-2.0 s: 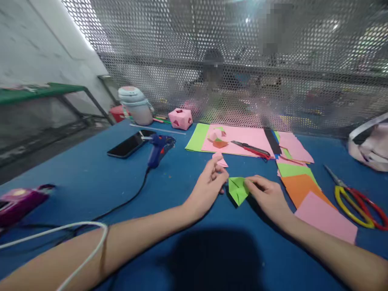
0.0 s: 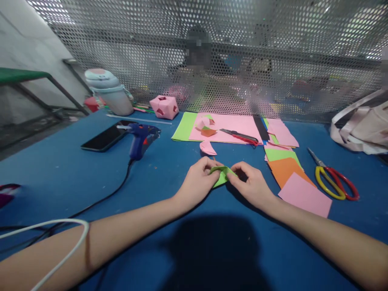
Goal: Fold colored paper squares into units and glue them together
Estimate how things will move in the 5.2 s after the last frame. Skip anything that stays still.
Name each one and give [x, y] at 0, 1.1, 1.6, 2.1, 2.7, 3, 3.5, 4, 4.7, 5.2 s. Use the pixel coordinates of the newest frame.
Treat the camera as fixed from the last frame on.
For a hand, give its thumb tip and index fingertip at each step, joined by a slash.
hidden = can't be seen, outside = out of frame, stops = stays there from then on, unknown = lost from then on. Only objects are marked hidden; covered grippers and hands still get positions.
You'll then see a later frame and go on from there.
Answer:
green folded paper unit: [221, 175] [224, 184] [224, 185] [227, 184] [226, 183] [225, 185] [238, 167] [235, 165] [234, 167] [232, 160]
pink folded paper unit: [207, 148] [207, 148] [207, 148] [207, 148] [207, 148] [207, 148] [207, 147] [216, 155] [216, 163] [224, 174]
left hand: [221, 171]/[221, 169] [228, 175]/[229, 175] [226, 171]/[231, 169] [225, 175]/[231, 172] [226, 175]/[223, 176] [228, 177]/[223, 179] [202, 142]/[202, 139] [211, 160]/[215, 144] [219, 159]/[220, 158] [224, 166]/[224, 169]
right hand: [229, 174]/[230, 175] [231, 174]/[230, 181] [232, 175]/[230, 180] [234, 175]/[232, 179] [233, 175]/[233, 179] [231, 178]/[232, 183] [242, 161]/[240, 162] [239, 161]/[238, 160] [239, 163]/[235, 162] [239, 164]/[230, 159]

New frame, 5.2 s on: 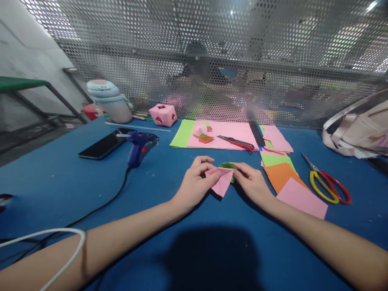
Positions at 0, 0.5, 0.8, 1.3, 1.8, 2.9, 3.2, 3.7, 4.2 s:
green folded paper unit: [229, 167] [224, 166] [224, 167] [224, 170] [218, 183] [221, 176] [219, 178] [222, 172] [223, 174]
pink folded paper unit: [221, 180] [223, 180] [224, 180] [225, 181] [224, 183] [224, 189] [223, 191] [223, 187] [223, 188]
left hand: [221, 172]/[221, 175] [222, 173]/[226, 171] [222, 175]/[225, 173] [220, 178]/[227, 170] [220, 178]/[225, 177] [221, 185]/[225, 184] [221, 184]/[222, 186] [221, 180]/[223, 180] [220, 182]/[223, 183]
right hand: [235, 170]/[227, 165] [234, 174]/[231, 170] [232, 175]/[233, 177] [233, 175]/[235, 178] [231, 177]/[233, 180] [229, 182]/[228, 186] [227, 183]/[225, 188] [229, 179]/[231, 187] [229, 179]/[230, 188]

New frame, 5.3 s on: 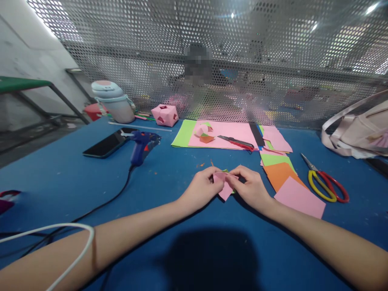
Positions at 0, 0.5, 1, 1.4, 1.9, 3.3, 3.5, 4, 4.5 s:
green folded paper unit: [226, 172] [234, 193] [235, 192] [224, 171] [220, 190] [229, 185] [229, 185] [227, 172] [223, 173]
pink folded paper unit: [224, 186] [225, 187] [226, 186] [224, 183] [224, 177] [221, 181] [221, 181] [223, 185] [223, 186]
left hand: [223, 180]/[226, 180] [226, 177]/[230, 178] [225, 177]/[231, 176] [221, 177]/[223, 177] [223, 173]/[217, 177] [224, 179]/[216, 175] [225, 177]/[216, 174] [227, 181]/[225, 177] [227, 180]/[223, 184]
right hand: [229, 176]/[229, 181] [231, 177]/[229, 180] [232, 176]/[231, 181] [229, 178]/[227, 176] [229, 181]/[227, 168] [232, 174]/[233, 179] [231, 174]/[234, 179] [230, 176]/[231, 184] [230, 178]/[228, 180]

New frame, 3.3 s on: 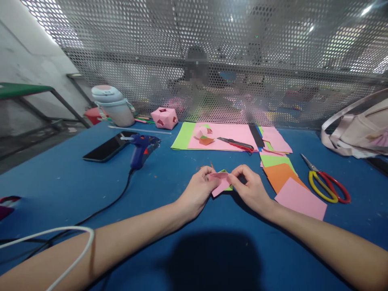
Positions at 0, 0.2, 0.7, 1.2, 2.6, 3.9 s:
green folded paper unit: [229, 187] [228, 187] [226, 174] [223, 175] [259, 222] outside
pink folded paper unit: [221, 183] [220, 183] [223, 187] [223, 188] [244, 213] [180, 290]
blue hot glue gun: [142, 147] [142, 147] [142, 147] [142, 147] [142, 147] [151, 144]
left hand: [224, 181]/[216, 177] [225, 179]/[216, 176] [227, 183]/[225, 179] [227, 182]/[223, 186] [236, 205]/[237, 204] [166, 276]/[175, 274]
right hand: [231, 176]/[233, 181] [231, 176]/[233, 181] [230, 178]/[231, 186] [229, 179]/[228, 182] [194, 176]/[180, 170] [141, 153]/[143, 155]

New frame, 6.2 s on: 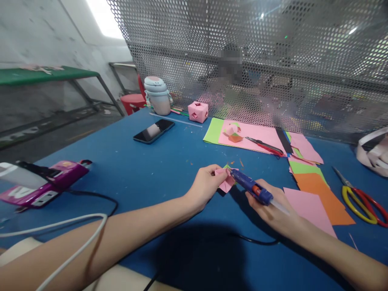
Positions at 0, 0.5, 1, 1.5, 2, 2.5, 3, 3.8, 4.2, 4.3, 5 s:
green folded paper unit: [229, 168] [229, 170] [235, 180] [230, 170] [230, 170] [235, 180] [236, 179] [238, 180] [239, 184] [238, 182] [241, 189]
blue hot glue gun: [251, 186] [250, 187] [254, 187] [251, 188] [251, 189] [255, 188] [255, 187] [246, 152] [219, 148] [219, 148] [223, 152]
right hand: [250, 195]/[255, 199] [251, 196]/[252, 199] [252, 195]/[255, 199] [252, 195]/[254, 200] [251, 196]/[255, 200] [252, 195]/[257, 199] [253, 195]/[256, 199] [241, 159]/[237, 155] [220, 154]/[221, 151] [227, 153]/[227, 152] [236, 176]/[234, 176]

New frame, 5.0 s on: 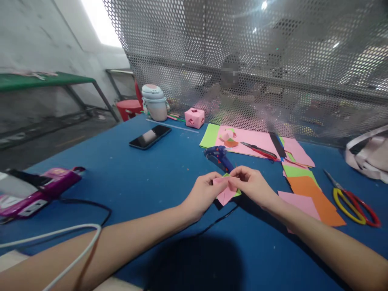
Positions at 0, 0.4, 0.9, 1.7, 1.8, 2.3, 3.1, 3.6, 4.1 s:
green folded paper unit: [237, 192] [239, 195] [240, 194] [239, 199] [238, 199] [238, 202] [229, 187] [225, 193] [230, 177]
pink folded paper unit: [225, 190] [227, 191] [228, 191] [227, 195] [227, 194] [227, 196] [230, 202] [232, 207] [228, 185]
left hand: [229, 181]/[228, 186] [230, 180]/[229, 183] [229, 180]/[230, 184] [228, 184]/[230, 187] [228, 183]/[230, 187] [228, 184]/[229, 187] [228, 188]/[230, 192] [229, 195]/[229, 195] [226, 184]/[224, 186]
right hand: [232, 180]/[230, 181] [235, 182]/[234, 182] [237, 184]/[232, 182] [238, 186]/[231, 189] [239, 186]/[230, 188] [237, 185]/[230, 184] [235, 187]/[235, 193] [233, 187]/[232, 194] [233, 185]/[230, 177]

